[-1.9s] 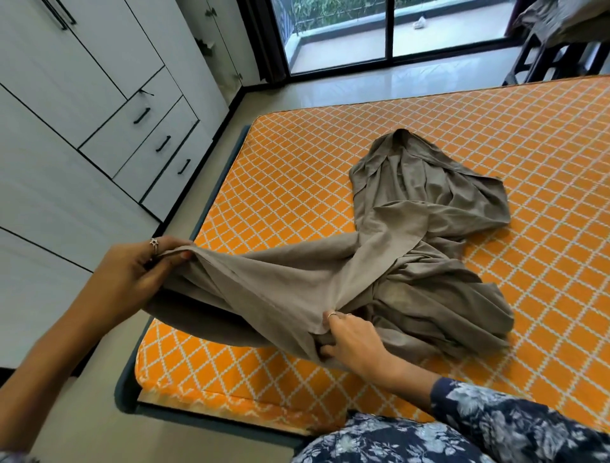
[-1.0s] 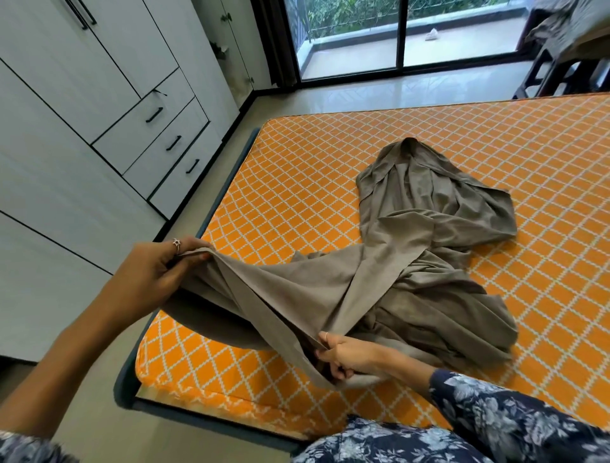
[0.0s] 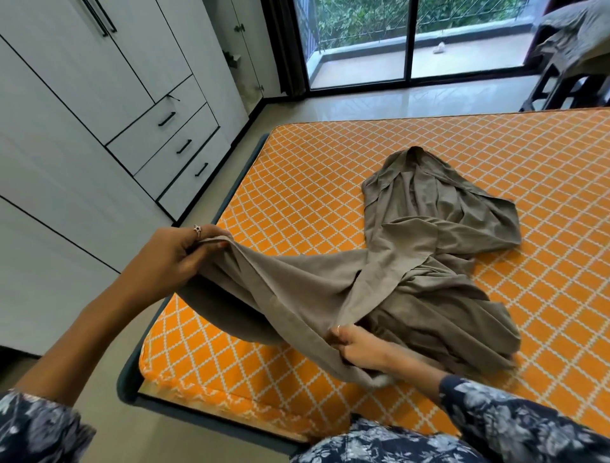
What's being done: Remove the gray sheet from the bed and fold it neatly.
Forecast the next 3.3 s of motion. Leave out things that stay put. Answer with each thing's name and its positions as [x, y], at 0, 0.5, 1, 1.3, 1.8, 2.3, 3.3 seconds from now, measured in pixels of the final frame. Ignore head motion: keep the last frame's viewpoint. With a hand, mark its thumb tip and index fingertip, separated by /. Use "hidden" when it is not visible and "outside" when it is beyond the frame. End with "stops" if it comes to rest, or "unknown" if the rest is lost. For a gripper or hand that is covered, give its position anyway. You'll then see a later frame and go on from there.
gray bed sheet: [393, 269] [394, 273] [398, 272] [397, 269] [388, 268] [354, 267] [314, 143]
left hand: [227, 242]/[246, 235] [224, 244]/[240, 244] [233, 228]/[255, 225] [238, 227]/[261, 221] [230, 231]/[246, 233] [242, 199]/[250, 201] [143, 2]/[156, 2]
right hand: [336, 345]/[323, 351] [345, 320]/[340, 323] [357, 363]/[340, 354] [340, 380]/[344, 352] [374, 332]/[379, 326] [391, 284]/[390, 287] outside/[510, 2]

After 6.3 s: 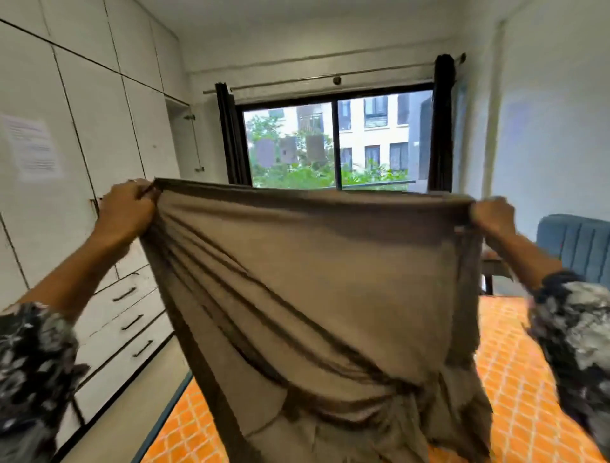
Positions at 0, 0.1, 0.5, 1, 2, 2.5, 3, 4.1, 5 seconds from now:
gray bed sheet: [329, 315] [327, 305] [323, 338] [328, 313] [345, 304] [345, 372] [337, 415] [353, 417] [366, 408]
left hand: [106, 184]/[112, 192] [171, 170]/[176, 183] [175, 176]/[179, 181] [178, 180]/[175, 193] [201, 194]/[202, 207] unknown
right hand: [472, 207]/[479, 215] [504, 185]/[513, 185] [497, 252]/[494, 265] [534, 185]/[532, 180] [540, 192]/[534, 201] [515, 304]/[507, 308] [470, 432]/[465, 426] [366, 404]/[368, 367] outside/[392, 448]

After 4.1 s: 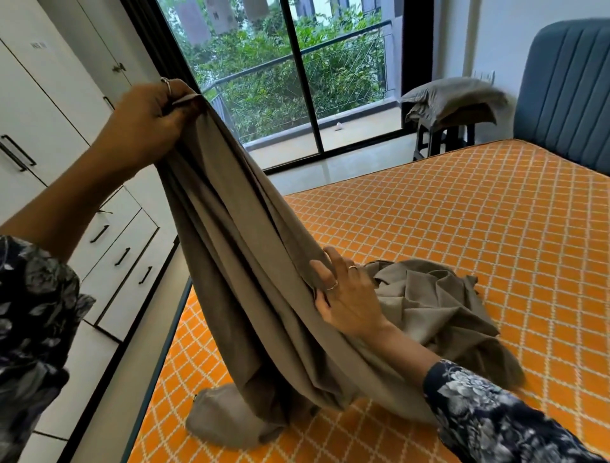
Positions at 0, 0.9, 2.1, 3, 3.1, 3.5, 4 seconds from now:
gray bed sheet: [295, 315] [314, 300] [316, 247] [286, 273] [285, 278] [304, 313] [331, 364]
left hand: [197, 99]/[212, 111] [243, 90]/[245, 96] [124, 129]/[120, 141] [81, 206]/[83, 224] [80, 220]/[86, 234] [216, 188]/[229, 199] [336, 328]/[337, 314]
right hand: [320, 292]/[316, 260] [373, 331]/[355, 318] [461, 110]/[466, 125] [404, 139]/[401, 137] [396, 140]/[392, 136] [305, 200]/[300, 196] [316, 325]/[315, 323]

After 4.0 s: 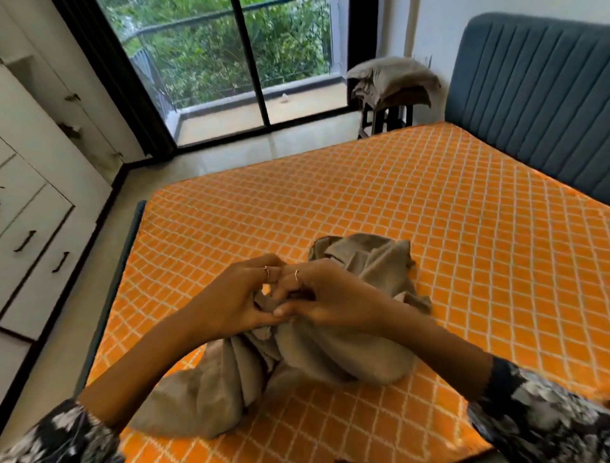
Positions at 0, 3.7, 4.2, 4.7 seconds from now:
gray bed sheet: [295, 348] [453, 448] [491, 428] [541, 402]
left hand: [300, 311]/[299, 296] outside unknown
right hand: [278, 310]/[277, 308] outside unknown

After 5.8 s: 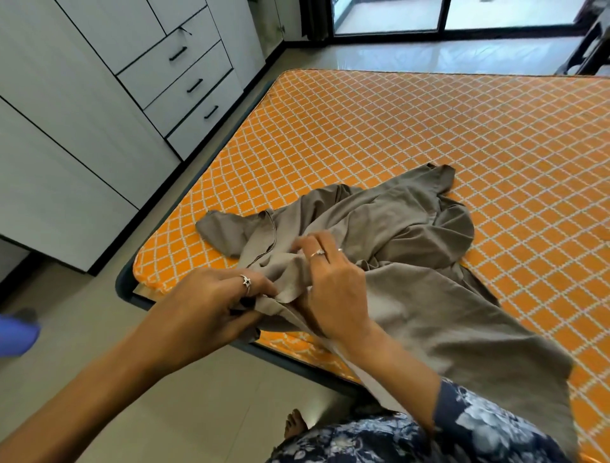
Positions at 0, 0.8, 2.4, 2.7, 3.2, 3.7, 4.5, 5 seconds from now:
gray bed sheet: [391, 272] [395, 263] [351, 227] [348, 214] [340, 194] [326, 193] [464, 250] [488, 246]
left hand: [274, 311]/[285, 294] [229, 228]/[240, 228] unknown
right hand: [298, 270]/[295, 248] outside [386, 362]/[384, 365] [356, 335]/[371, 334] [371, 321]/[375, 315] outside [573, 179]/[571, 172] [597, 286]/[599, 276]

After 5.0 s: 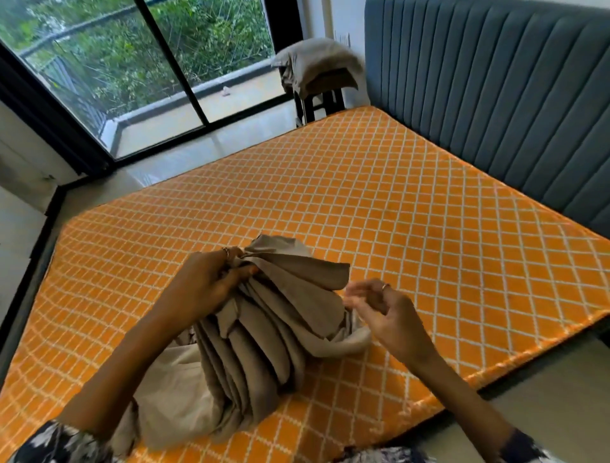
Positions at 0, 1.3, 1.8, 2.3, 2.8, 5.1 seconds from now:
gray bed sheet: [253, 344] [258, 347] [254, 342] [247, 333] [145, 186] [216, 239]
left hand: [258, 265]/[255, 274] [265, 278]/[262, 283] [266, 273]/[264, 279] [238, 263]/[232, 272] outside [75, 127]/[60, 155]
right hand: [351, 299]/[346, 293] [350, 317]/[354, 272] [373, 283]/[356, 273] [389, 239]/[392, 237] outside [285, 44]/[273, 46]

